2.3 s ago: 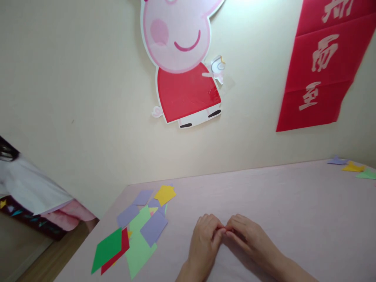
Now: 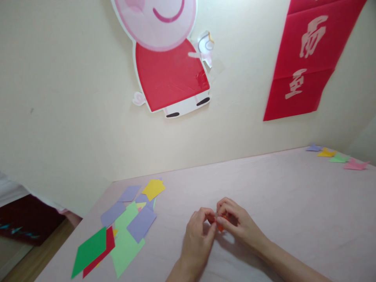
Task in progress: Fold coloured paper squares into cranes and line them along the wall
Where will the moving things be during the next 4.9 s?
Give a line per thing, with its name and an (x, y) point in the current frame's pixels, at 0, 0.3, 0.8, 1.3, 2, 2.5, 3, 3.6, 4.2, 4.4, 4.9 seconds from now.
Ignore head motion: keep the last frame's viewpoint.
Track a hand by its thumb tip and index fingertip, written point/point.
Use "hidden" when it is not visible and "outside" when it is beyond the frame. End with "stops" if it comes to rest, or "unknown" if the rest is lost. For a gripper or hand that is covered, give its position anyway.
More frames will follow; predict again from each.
orange folded paper: (219, 224) (219, 220) (217, 224) (218, 225) (222, 223) (222, 223) (220, 224) (219, 225) (220, 226) (220, 225) (213, 207)
left hand: (214, 222)/(215, 220) (210, 221)/(213, 223) (209, 226)/(218, 213) (214, 233)/(223, 228) (216, 218)/(220, 222) (215, 219)/(221, 220) (214, 219)/(220, 220) (214, 211)/(219, 217) (217, 212)/(219, 217) (216, 208)/(218, 215) (218, 207)/(220, 203)
right hand: (216, 217)/(221, 223) (220, 217)/(223, 223) (227, 220)/(222, 221) (223, 220)/(221, 227) (225, 214)/(223, 219) (224, 215)/(222, 219) (223, 217)/(221, 219) (223, 217)/(220, 217) (219, 216)/(219, 217) (221, 214)/(221, 217) (217, 205)/(218, 208)

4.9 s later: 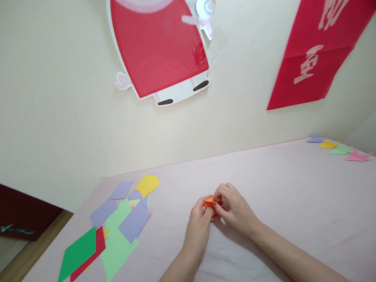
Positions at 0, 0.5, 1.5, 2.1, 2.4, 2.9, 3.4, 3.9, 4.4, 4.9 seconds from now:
orange folded paper: (211, 204) (214, 206) (214, 210) (217, 205) (218, 203) (225, 227) (224, 225) (229, 226) stops
left hand: (216, 204)/(219, 199) (220, 209)/(221, 207) (216, 201)/(217, 206) (222, 206)/(221, 207) (216, 206)/(220, 211) (231, 237)/(225, 224) (224, 240)/(225, 233) (221, 222)/(228, 226) (222, 219)/(226, 221) (222, 216)/(226, 221)
right hand: (216, 202)/(217, 205) (215, 204)/(211, 208) (215, 194)/(221, 203) (219, 190)/(226, 199) (219, 188)/(227, 198) (226, 206)/(223, 205) (231, 224)/(231, 232) (232, 212)/(232, 219) (229, 218)/(231, 222) (230, 216)/(229, 219)

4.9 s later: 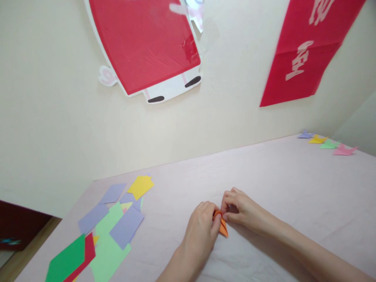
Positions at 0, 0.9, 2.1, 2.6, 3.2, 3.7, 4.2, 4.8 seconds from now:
orange folded paper: (222, 224) (222, 223) (219, 224) (218, 212) (217, 218) (218, 213) (220, 217) (218, 216)
left hand: (217, 216)/(221, 220) (216, 209)/(221, 217) (215, 220)/(219, 211) (226, 218)/(226, 210) (222, 216)/(228, 213) (216, 210)/(223, 213) (216, 211)/(219, 220) (215, 208)/(218, 218)
right hand: (225, 215)/(224, 218) (224, 219)/(224, 217) (220, 218)/(218, 218) (221, 210)/(220, 213) (221, 214)/(214, 217) (220, 209)/(218, 209) (216, 211)/(218, 216) (218, 205)/(225, 214)

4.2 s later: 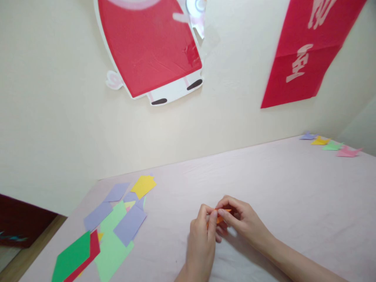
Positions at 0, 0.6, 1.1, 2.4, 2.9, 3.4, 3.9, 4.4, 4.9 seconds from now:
left hand: (217, 210)/(220, 220) (216, 208)/(219, 217) (212, 212)/(212, 209) (215, 262)/(202, 225) (225, 263)/(211, 221) (224, 262)/(211, 221) (214, 230)/(212, 212) (215, 219)/(216, 218) (216, 215)/(219, 221)
right hand: (217, 210)/(219, 216) (219, 205)/(226, 214) (221, 204)/(220, 206) (225, 208)/(216, 198) (229, 206)/(217, 198) (218, 206)/(208, 195) (223, 216)/(220, 221) (223, 214)/(219, 215) (221, 211)/(224, 218)

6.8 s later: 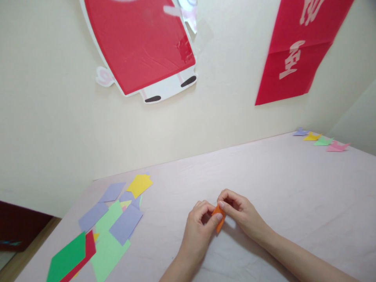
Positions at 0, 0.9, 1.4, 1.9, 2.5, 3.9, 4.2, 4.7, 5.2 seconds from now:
orange folded paper: (219, 217) (214, 207) (214, 209) (212, 207) (217, 210) (219, 205) (220, 203) (221, 205) (218, 205)
left hand: (221, 214)/(220, 223) (216, 209)/(216, 215) (216, 207)/(216, 214) (213, 206)/(214, 209) (213, 206)/(215, 209) (217, 208)/(216, 211) (218, 211)/(216, 209) (214, 206)/(213, 208) (212, 206)/(214, 213)

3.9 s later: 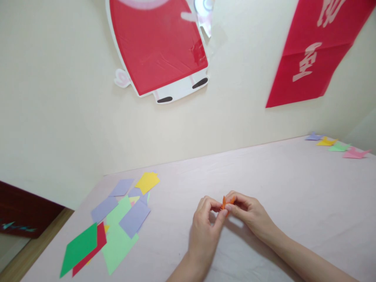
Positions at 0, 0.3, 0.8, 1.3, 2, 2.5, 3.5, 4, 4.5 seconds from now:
left hand: (225, 208)/(224, 212) (225, 211)/(223, 209) (221, 206)/(220, 208) (220, 205)/(221, 213) (223, 206)/(224, 213) (221, 202)/(222, 210) (222, 202)/(222, 207) (219, 200)/(220, 205) (224, 205)/(224, 206)

